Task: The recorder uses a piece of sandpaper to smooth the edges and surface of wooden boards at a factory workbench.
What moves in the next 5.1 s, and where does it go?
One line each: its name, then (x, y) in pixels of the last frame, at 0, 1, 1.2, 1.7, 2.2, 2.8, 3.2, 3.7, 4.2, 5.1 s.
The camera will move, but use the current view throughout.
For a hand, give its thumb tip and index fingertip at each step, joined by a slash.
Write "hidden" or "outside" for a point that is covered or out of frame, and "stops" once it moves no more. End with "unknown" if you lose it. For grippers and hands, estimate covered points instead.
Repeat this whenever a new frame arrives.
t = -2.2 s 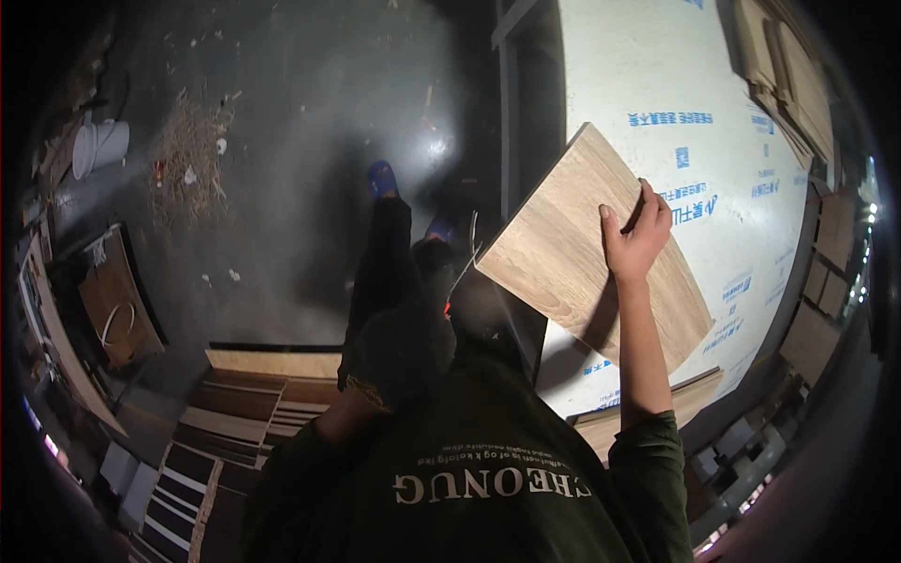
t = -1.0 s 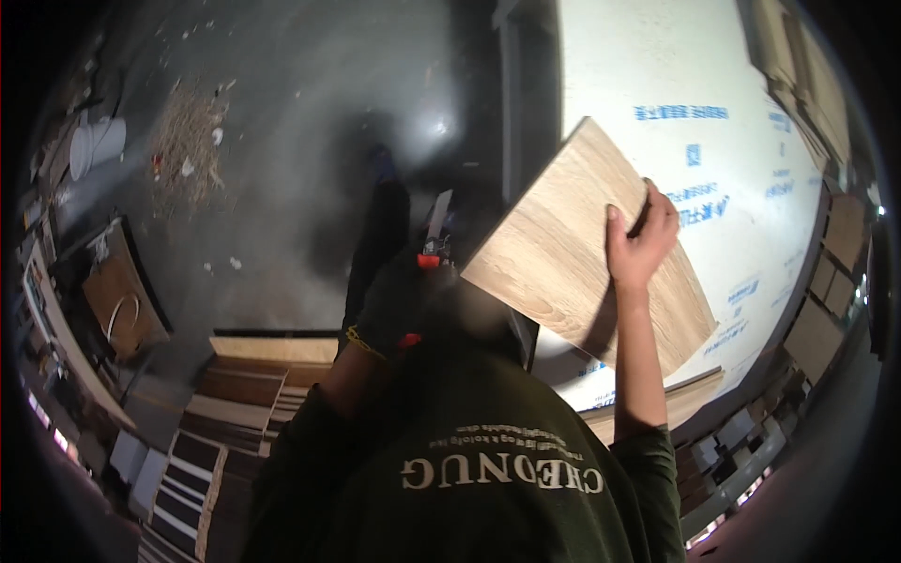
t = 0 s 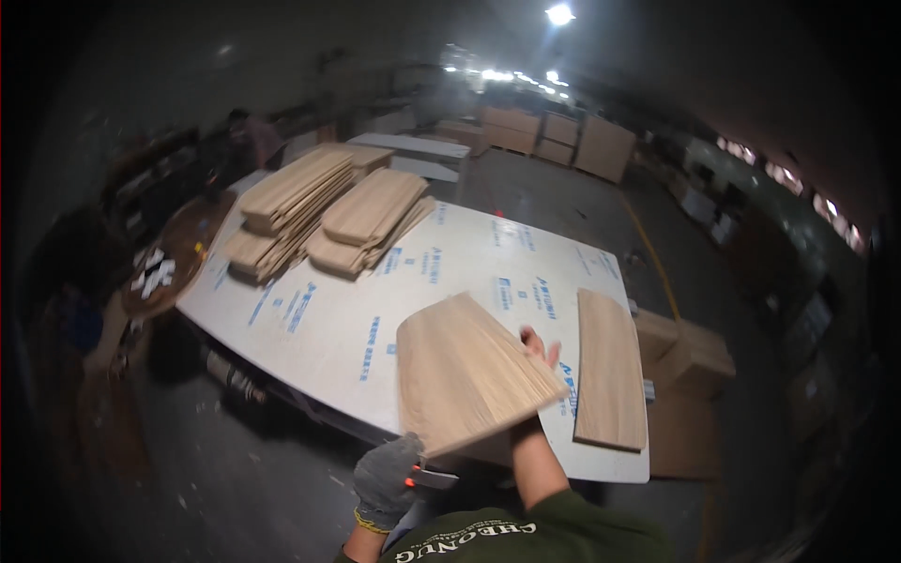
wooden board with one rounded corner: (469, 369) (455, 385) (452, 395) (450, 404) (452, 402) (453, 406) (454, 408) (455, 408) (456, 410) (454, 437)
orange and black utility knife: (414, 479) (437, 550) (424, 551) (455, 521) (444, 523) (442, 525) (439, 526) (438, 521) (423, 493) (429, 497)
left hand: (420, 461)/(419, 446) (445, 554)/(447, 548) (427, 552)/(437, 552) (459, 526)/(439, 519) (447, 531)/(430, 521) (444, 531)/(431, 520) (440, 531)/(426, 518) (443, 527)/(425, 513) (429, 504)/(411, 483) (433, 502)/(417, 491)
right hand: (543, 346)/(520, 330) (430, 480)/(421, 478) (428, 487)/(422, 479) (456, 472)/(432, 486) (454, 472)/(433, 484) (453, 477)/(433, 488) (453, 481)/(435, 492) (455, 479)/(436, 489) (453, 481)/(436, 491) (497, 520)/(488, 535)

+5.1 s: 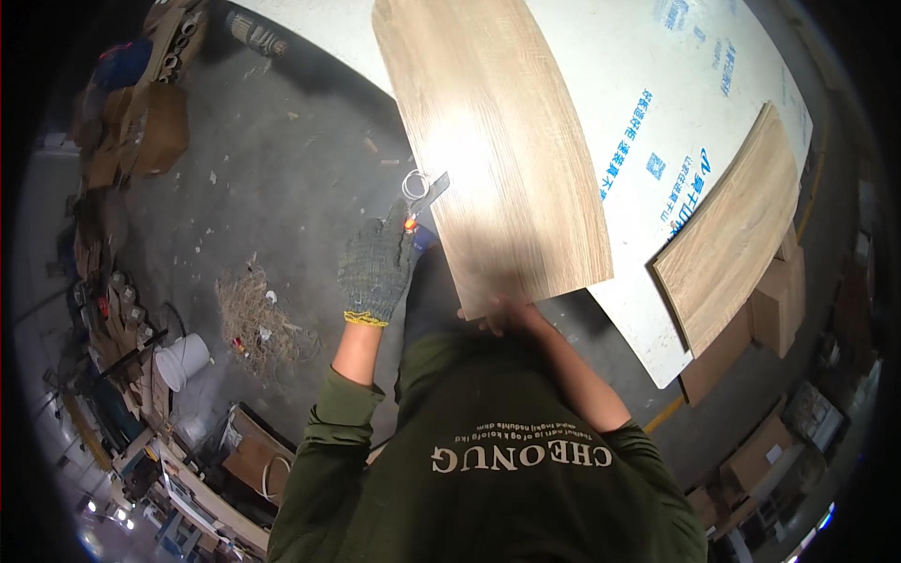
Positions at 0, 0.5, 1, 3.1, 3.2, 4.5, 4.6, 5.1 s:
wooden board with one rounded corner: (500, 148) (492, 145) (489, 146) (444, 85) (445, 86) (442, 91) stops
orange and black utility knife: (410, 224) (395, 193) (369, 120) (320, 133) (321, 132) (287, 88) (286, 83) (295, 52)
left hand: (410, 233)/(398, 207) (396, 200)/(382, 177) (370, 123)/(355, 115) (323, 139)/(311, 135) (322, 139)/(310, 135) (282, 93)/(279, 82) (282, 89)/(279, 76) (289, 56)/(296, 40)
right hand: (484, 296)/(467, 305) (488, 293)/(465, 301) (490, 303)/(469, 313) (498, 62)/(518, 41) (499, 64)/(519, 42) (512, 70)/(530, 53) stops

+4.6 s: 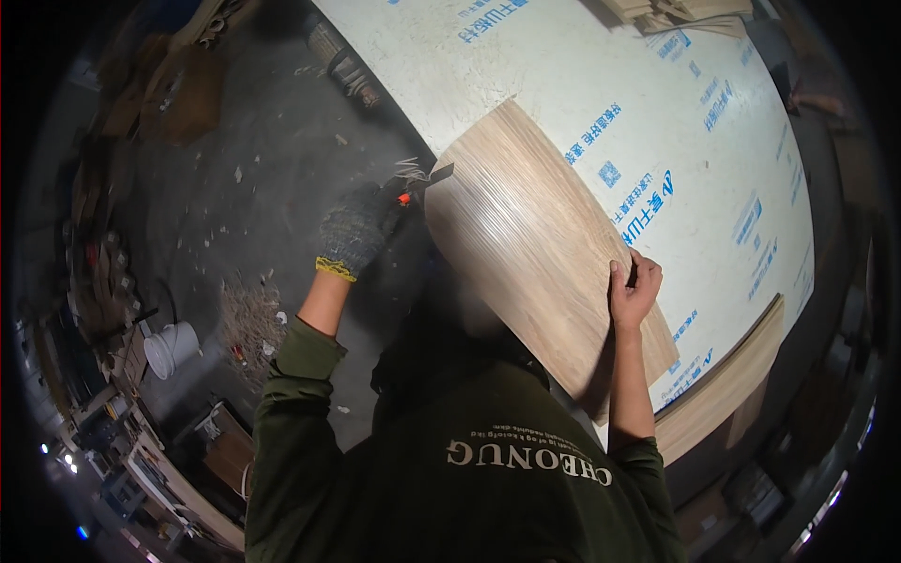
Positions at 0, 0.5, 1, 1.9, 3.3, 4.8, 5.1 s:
wooden board with one rounded corner: (546, 253) (541, 250) (541, 251) (546, 262) (640, 348) (629, 348) (628, 344)
orange and black utility knife: (404, 198) (420, 159) (450, 123) (389, 183) (459, 364) (487, 396) (471, 366)
left hand: (399, 205)/(396, 183) (413, 163)/(422, 140) (447, 125)/(454, 110) (411, 196)/(411, 187) (467, 376)/(458, 356) (482, 397)/(474, 393) (477, 379)/(469, 364)
right hand: (612, 264)/(631, 252) (614, 266)/(631, 255) (613, 267)/(631, 255) (583, 378)/(576, 371) (505, 350)/(507, 327) (657, 280)/(685, 268) (656, 278)/(685, 265)

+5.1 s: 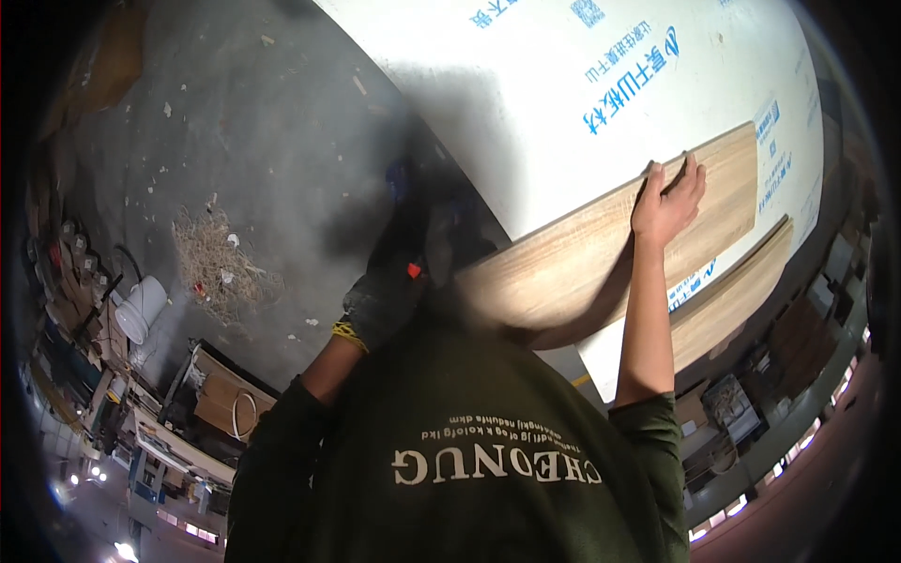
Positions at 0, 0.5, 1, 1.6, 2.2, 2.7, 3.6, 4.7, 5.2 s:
wooden board with one rounded corner: (617, 242) (603, 207) (590, 164) (560, 158) (560, 163) (559, 165) (561, 166) (594, 233) (594, 228)
orange and black utility knife: (414, 270) (371, 151) (372, 311) (375, 214) (366, 169) (365, 170) (346, 128) (393, 267) (364, 250)
left hand: (423, 286)/(412, 267) (408, 155)/(401, 143) (347, 316)/(367, 287) (370, 228)/(357, 196) (360, 179)/(354, 146) (360, 179)/(353, 143) (343, 137)/(330, 111) (424, 243)/(420, 238) (405, 215)/(399, 209)
right hand: (654, 163)/(691, 154) (528, 188)/(567, 136) (392, 231)/(377, 170) (454, 82)/(460, 42) (469, 76)/(476, 59) (468, 74)/(475, 61) (466, 75)/(473, 62) (502, 175)/(505, 167) (509, 172)/(512, 165)

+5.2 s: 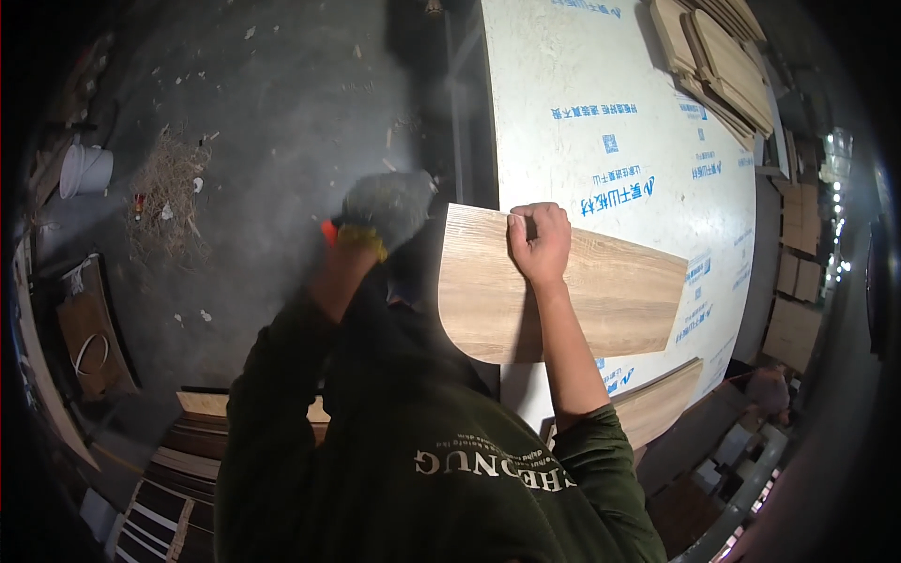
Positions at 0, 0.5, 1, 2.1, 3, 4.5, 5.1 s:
wooden board with one rounded corner: (560, 287) (561, 288) hidden (559, 294) (560, 248) (526, 219) (525, 216)
orange and black utility knife: (369, 220) (425, 216) (409, 216) (408, 243) (398, 222) (383, 228) (361, 219)
left hand: (423, 211)/(420, 206) (448, 218)/(461, 198) (442, 214)/(459, 193) (420, 251)/(433, 237) (413, 183)/(415, 175) (400, 173)/(400, 158) (406, 215)/(439, 202)

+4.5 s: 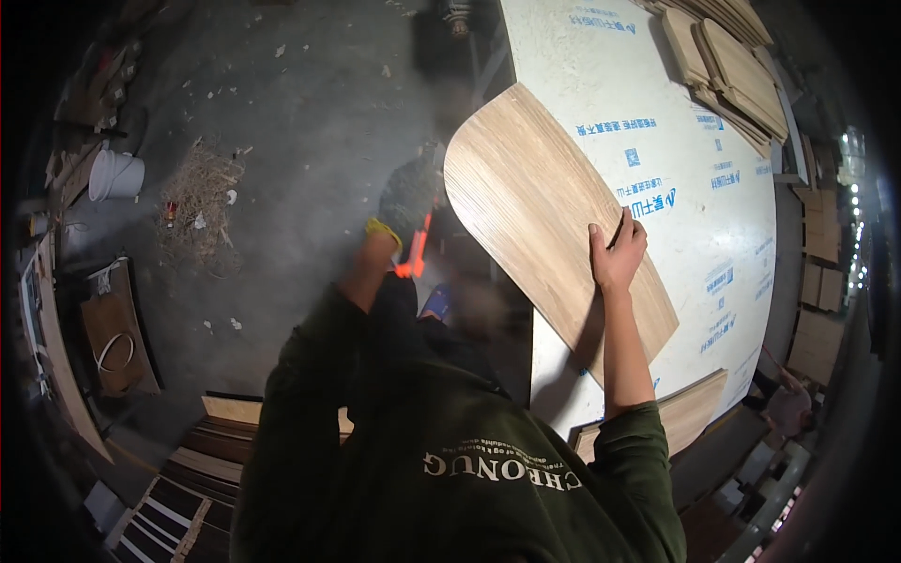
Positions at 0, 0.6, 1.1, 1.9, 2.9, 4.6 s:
wooden board with one rounded corner: (556, 232) (555, 229) (554, 231) (558, 226) (559, 246) (572, 209)
orange and black utility knife: (421, 239) (403, 228) (406, 248) hidden (434, 205) (425, 299)
left hand: (438, 187)/(436, 173) (445, 226)/(476, 214) (442, 247)/(457, 231) (476, 249)/(479, 222) (488, 179)/(501, 162) (477, 313)/(500, 289)
right hand: (596, 227)/(631, 213) (595, 229)/(629, 215) (596, 227)/(630, 214) (595, 228)/(625, 215) (583, 279)/(622, 260) (532, 347)/(574, 295)

